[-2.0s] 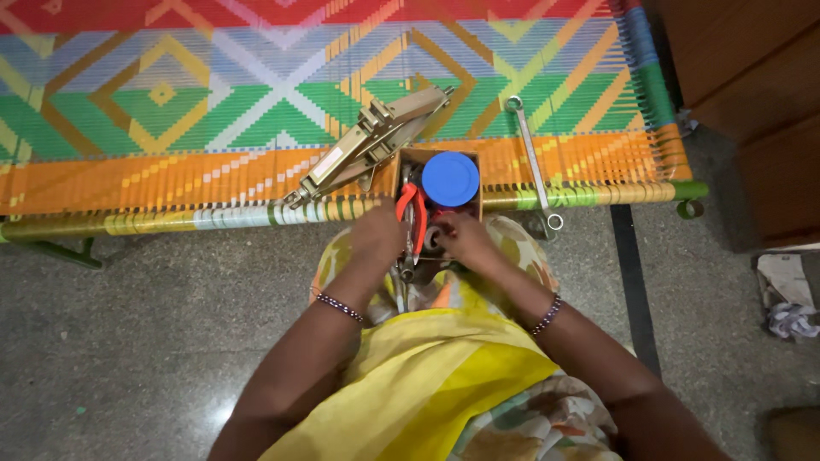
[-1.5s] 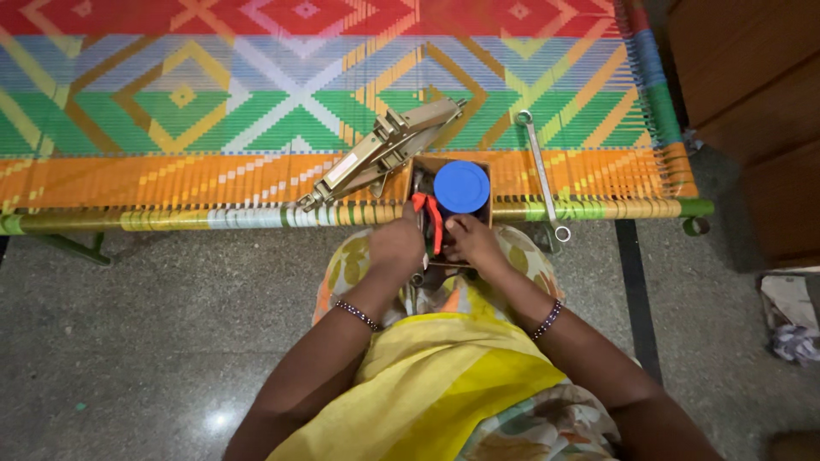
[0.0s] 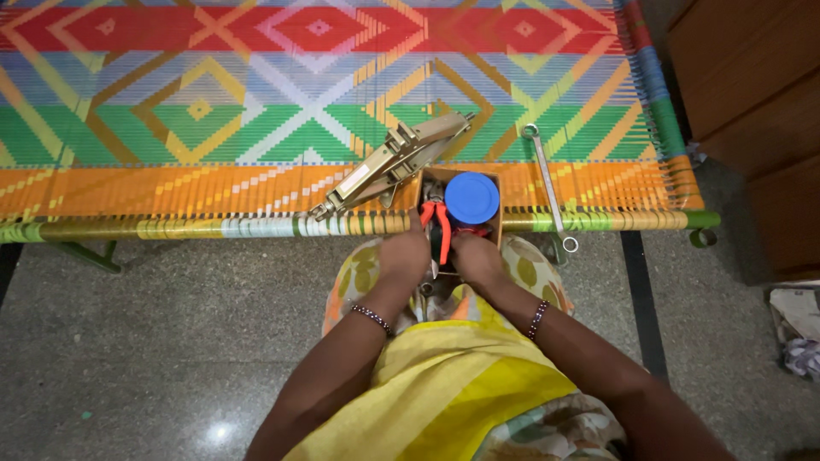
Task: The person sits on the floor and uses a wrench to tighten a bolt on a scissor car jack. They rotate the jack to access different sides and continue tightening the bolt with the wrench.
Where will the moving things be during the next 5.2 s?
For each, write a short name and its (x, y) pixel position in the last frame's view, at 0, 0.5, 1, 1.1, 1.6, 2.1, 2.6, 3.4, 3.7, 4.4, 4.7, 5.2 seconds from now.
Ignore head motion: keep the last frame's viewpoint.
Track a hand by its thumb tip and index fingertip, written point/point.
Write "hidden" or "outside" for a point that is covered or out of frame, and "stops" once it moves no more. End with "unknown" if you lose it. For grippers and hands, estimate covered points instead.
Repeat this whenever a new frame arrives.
cardboard box of tools: (459, 220) (458, 221) (456, 221) (457, 220) (458, 212) (462, 207) (462, 209) (461, 211) (456, 217) (489, 191) (522, 179) (539, 142)
long silver ring wrench: (548, 187) (548, 187) (548, 187) (548, 187) (548, 187) (548, 187) (548, 187) (548, 187) (548, 187) (585, 161) (603, 142) (567, 147)
red-handled pliers: (434, 218) (433, 219) (434, 219) (436, 220) (440, 216) (443, 212) (443, 212) (527, 139) stops
left hand: (417, 238)/(408, 207) (417, 219)/(412, 216) (413, 209)/(411, 213) (415, 206)/(410, 210) (419, 201)/(411, 202) (426, 197)/(416, 193) (425, 202)/(422, 199) (428, 207)/(416, 203) (421, 220)/(416, 221) (458, 206)/(455, 213) (489, 178)/(486, 186) (507, 154)/(496, 139)
right hand: (452, 253)/(453, 248) (460, 247)/(454, 244) (454, 250)/(454, 248) (455, 242)/(454, 239) (465, 248)/(461, 247) (463, 238)/(466, 218) (464, 231)/(466, 216) (498, 205)/(514, 181) (518, 197)/(531, 184) (578, 167)/(582, 171) (598, 154)/(603, 150) (565, 159)/(568, 152)

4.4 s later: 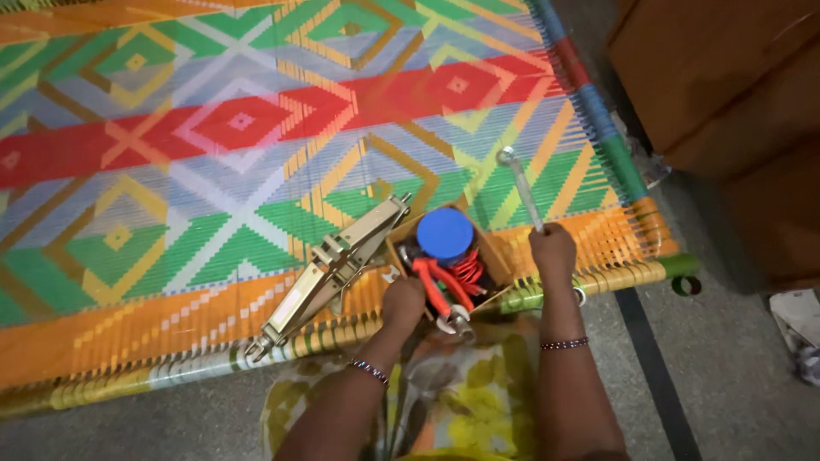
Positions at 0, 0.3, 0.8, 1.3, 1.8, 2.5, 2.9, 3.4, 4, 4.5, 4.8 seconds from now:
cardboard box of tools: (447, 262) (479, 245) (483, 223) (485, 225) (485, 227) (485, 227) (491, 227) (488, 225) (481, 230) stops
long silver ring wrench: (539, 225) (552, 209) (516, 218) (487, 226) stops
left hand: (417, 286)/(416, 292) (444, 251)/(442, 257) (450, 243)/(437, 223) (467, 276)/(438, 218) (446, 277)/(451, 222) (440, 212)/(435, 180) (448, 205)/(448, 172) (447, 204)/(453, 186) (437, 204)/(442, 195) (436, 230)/(424, 205) (464, 294)/(451, 241)
right hand: (533, 231)/(539, 231) (549, 222)/(555, 214) (517, 229)/(519, 219) (496, 251)/(496, 242) (485, 257)/(497, 248) (544, 231)/(537, 228) (526, 276)/(532, 223) (523, 260)/(517, 230) (504, 259)/(516, 206) (532, 256)/(524, 214) (506, 227)/(506, 221)

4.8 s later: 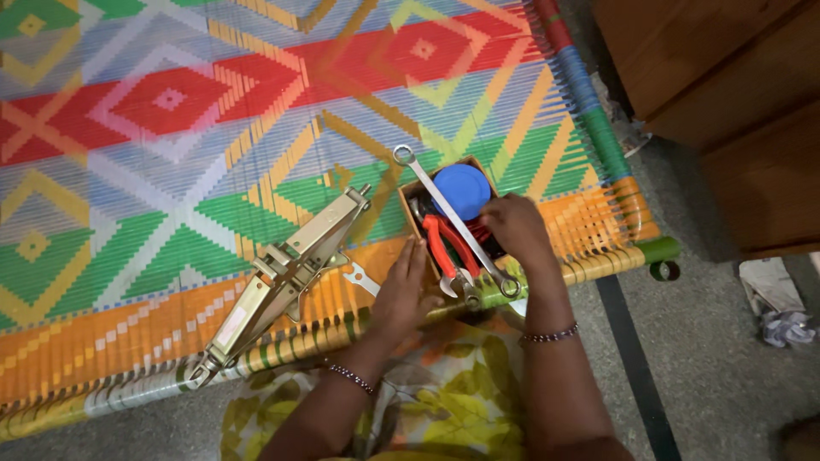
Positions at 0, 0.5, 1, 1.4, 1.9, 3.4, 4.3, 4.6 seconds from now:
long silver ring wrench: (456, 220) (459, 223) (451, 231) (446, 235) (447, 235) (451, 202) (385, 260) (389, 258)
red-handled pliers: (442, 237) (442, 237) (442, 237) (442, 237) (442, 237) (442, 237) (437, 225) (452, 219)
left hand: (438, 300)/(421, 241) (440, 276)/(425, 230) (434, 288)/(423, 229) (434, 282)/(420, 225) (430, 292)/(417, 250) (392, 284)/(398, 265) (395, 275)/(397, 272) (401, 277)/(404, 275)
right hand: (484, 220)/(484, 212) (463, 239)/(471, 235) (462, 251)/(473, 247) (449, 245)/(440, 227) (460, 248)/(464, 239) (447, 217)/(460, 216) (437, 258)/(451, 219) (466, 239)/(464, 216)

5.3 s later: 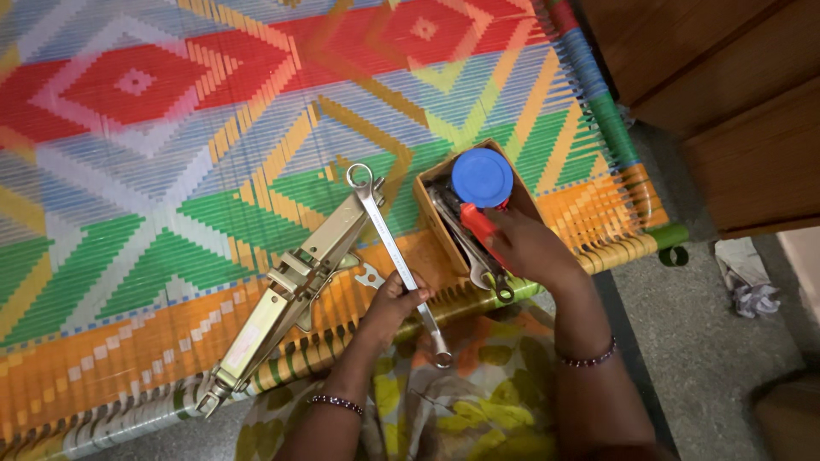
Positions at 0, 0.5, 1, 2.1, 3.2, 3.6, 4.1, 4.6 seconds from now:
red-handled pliers: (477, 222) (467, 229) (469, 227) (461, 228) (467, 227) (470, 235) (470, 235) (470, 243)
right hand: (490, 236)/(486, 208) (488, 296)/(468, 249) (484, 270)/(482, 237) (463, 273)/(478, 240) (485, 250)/(483, 226) (497, 262)/(516, 235) (513, 264)/(508, 245) (497, 267)/(500, 251)

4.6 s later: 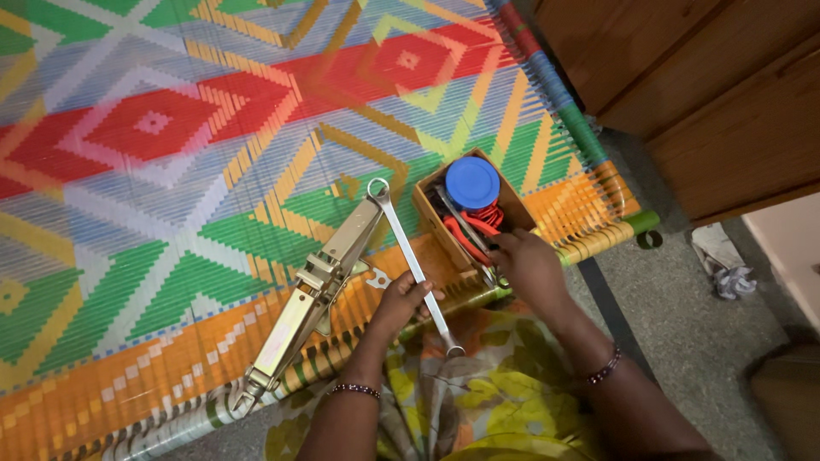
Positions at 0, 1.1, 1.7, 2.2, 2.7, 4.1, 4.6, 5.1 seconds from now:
cardboard box of tools: (473, 210) (473, 210) (473, 210) (473, 210) (475, 214) (474, 214) (480, 223) (483, 224)
long silver ring wrench: (415, 270) (469, 235) (472, 228) (473, 229) (484, 232) stops
left hand: (429, 284)/(430, 286) (433, 288)/(431, 262) (433, 290)/(433, 265) (432, 292)/(431, 264) (430, 291)/(430, 262) (426, 287)/(426, 259) (424, 289)/(422, 260) (431, 292)/(419, 253)
right hand: (491, 256)/(492, 241) (489, 247)/(482, 233) (473, 238)/(467, 232) (470, 223)/(473, 218) (532, 255)/(527, 224) (530, 217)/(520, 183) (515, 206)/(526, 186) (507, 166)/(506, 154)

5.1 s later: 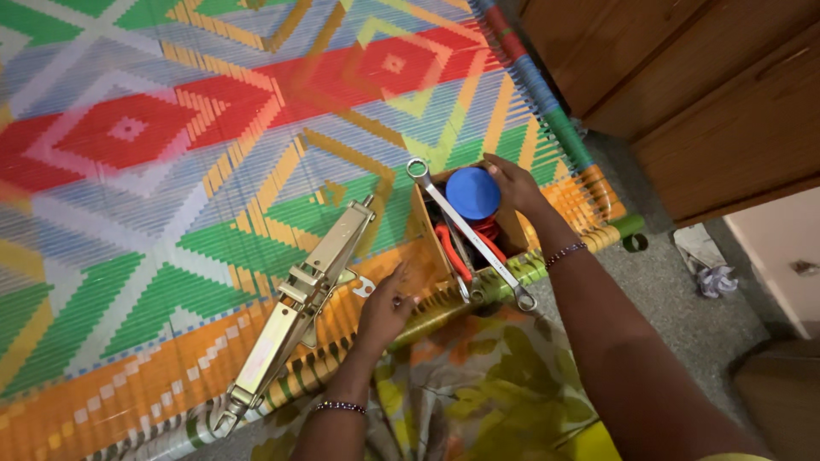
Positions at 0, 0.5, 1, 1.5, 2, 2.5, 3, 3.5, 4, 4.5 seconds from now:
cardboard box of tools: (468, 227) (473, 231) (471, 232) (471, 232) (471, 232) (473, 213) (477, 213) (480, 207) (479, 204) (479, 198)
long silver ring wrench: (470, 234) (470, 234) (470, 234) (453, 227) (462, 218) stops
left hand: (417, 298)/(404, 258) (413, 297)/(403, 261) (412, 299)/(400, 263) (411, 295)/(403, 265) (406, 296)/(403, 267) (405, 293)/(398, 267) (403, 290)/(396, 266) stops
right hand: (490, 167)/(489, 155) (495, 158)/(494, 161) (499, 218)/(502, 205) (468, 257)/(471, 240) (508, 230)/(527, 209) (523, 205)/(526, 191) (478, 294)/(458, 263) (479, 260)/(472, 234) (532, 210)/(526, 185) (529, 220)/(526, 179)

